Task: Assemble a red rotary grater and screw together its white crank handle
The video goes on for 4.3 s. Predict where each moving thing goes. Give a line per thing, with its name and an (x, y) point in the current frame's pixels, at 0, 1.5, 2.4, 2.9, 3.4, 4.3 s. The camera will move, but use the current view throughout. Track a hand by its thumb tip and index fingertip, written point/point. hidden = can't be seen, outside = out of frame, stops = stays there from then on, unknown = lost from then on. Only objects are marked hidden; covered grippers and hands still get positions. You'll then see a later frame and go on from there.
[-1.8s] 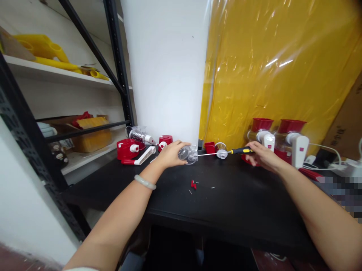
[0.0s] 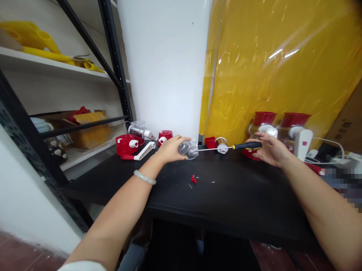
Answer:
clear plastic grater housing: (188, 149) (190, 141) (199, 145) stops
black and yellow screwdriver: (229, 148) (246, 147) (249, 156) (249, 158) (248, 157) (241, 144)
small silver screw: (213, 182) (213, 182) (213, 182) hidden hidden (204, 153)
left hand: (188, 158)/(192, 140) (191, 145)/(178, 135) (194, 143)/(188, 135) (218, 185)/(216, 179) (215, 178)/(213, 178) (205, 155)/(202, 149)
right hand: (255, 138)/(255, 136) (273, 130)/(271, 134) (270, 134)/(268, 138) (267, 135)/(264, 139) (267, 135)/(264, 139) (275, 128)/(271, 134)

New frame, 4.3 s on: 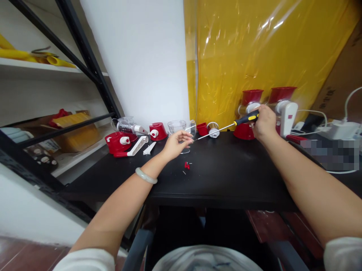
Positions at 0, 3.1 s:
right hand: (258, 106)/(255, 112) (254, 109)/(248, 113)

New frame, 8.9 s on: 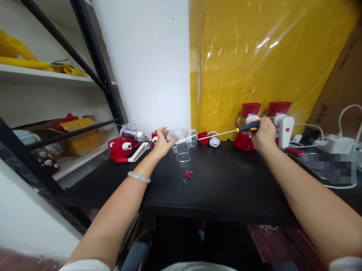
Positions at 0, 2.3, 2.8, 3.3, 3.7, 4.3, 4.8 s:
clear plastic grater housing: (183, 142) (190, 149) (191, 149) (189, 150) stops
left hand: (177, 138)/(167, 129) (189, 160)/(188, 138) (190, 161)/(189, 138) (189, 160)/(188, 139) stops

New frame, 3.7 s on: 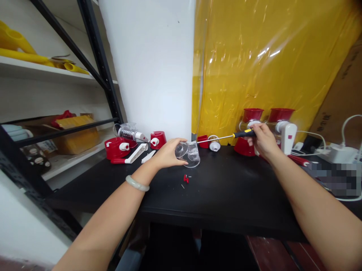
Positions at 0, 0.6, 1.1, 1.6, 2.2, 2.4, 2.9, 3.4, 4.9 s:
right hand: (252, 125)/(253, 128) (256, 126)/(255, 124) (248, 130)/(254, 126) (248, 127)/(247, 134) (253, 124)/(249, 126) (247, 128)/(248, 129) (249, 127)/(247, 132) (250, 126)/(246, 131) (244, 130)/(246, 134)

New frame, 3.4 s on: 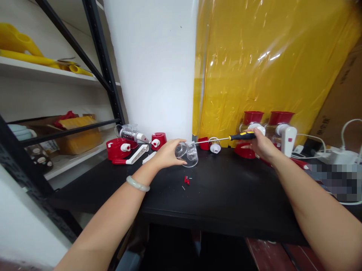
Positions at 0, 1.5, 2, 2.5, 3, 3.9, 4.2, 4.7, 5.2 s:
clear plastic grater housing: (187, 153) (187, 153) (187, 153) (188, 154) (188, 154) (190, 149) (190, 148) (189, 147) (182, 140)
black and yellow screwdriver: (226, 139) (227, 139) (227, 140) (227, 140) (227, 140) (229, 138) (229, 138) (228, 138) (236, 132)
left hand: (186, 164)/(187, 142) (186, 164)/(188, 143) (186, 164)/(188, 143) (187, 164)/(189, 143) (187, 164)/(188, 143) (187, 160)/(190, 140) (186, 158)/(190, 139) (186, 157)/(191, 139) (183, 149)/(178, 132)
right hand: (250, 129)/(247, 133) (245, 133)/(247, 136) (251, 130)/(248, 136) (247, 131)/(247, 135) (248, 132)/(248, 139) (250, 128)/(250, 138) (250, 128)/(250, 138) (249, 128)/(251, 139) (265, 123)/(263, 131)

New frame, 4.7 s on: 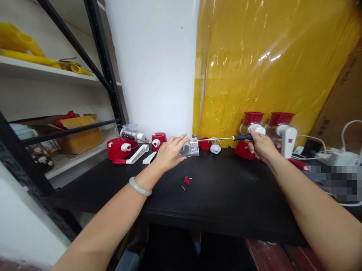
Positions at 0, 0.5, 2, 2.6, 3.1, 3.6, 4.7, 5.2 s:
clear plastic grater housing: (189, 148) (182, 140) (186, 144) (190, 121) (210, 112) (199, 116) (177, 126) (182, 133)
black and yellow screwdriver: (228, 139) (236, 132) (215, 164) stops
red grater base with white knob: (159, 141) (159, 141) (159, 141) (159, 141) (161, 142) (179, 151) (181, 154) (181, 154)
left hand: (186, 157)/(191, 139) (183, 149)/(178, 132) (190, 155)/(180, 140) (169, 126)/(163, 117) (167, 139)/(154, 133) (186, 148)/(173, 140) (186, 137)/(166, 121) (184, 151)/(172, 128)
right hand: (249, 129)/(251, 140) (265, 124)/(263, 132) (223, 168)/(223, 159) (188, 124)/(193, 106) (229, 104)/(225, 103) (215, 111)/(205, 116) (170, 115)/(175, 102) (182, 126)/(186, 108)

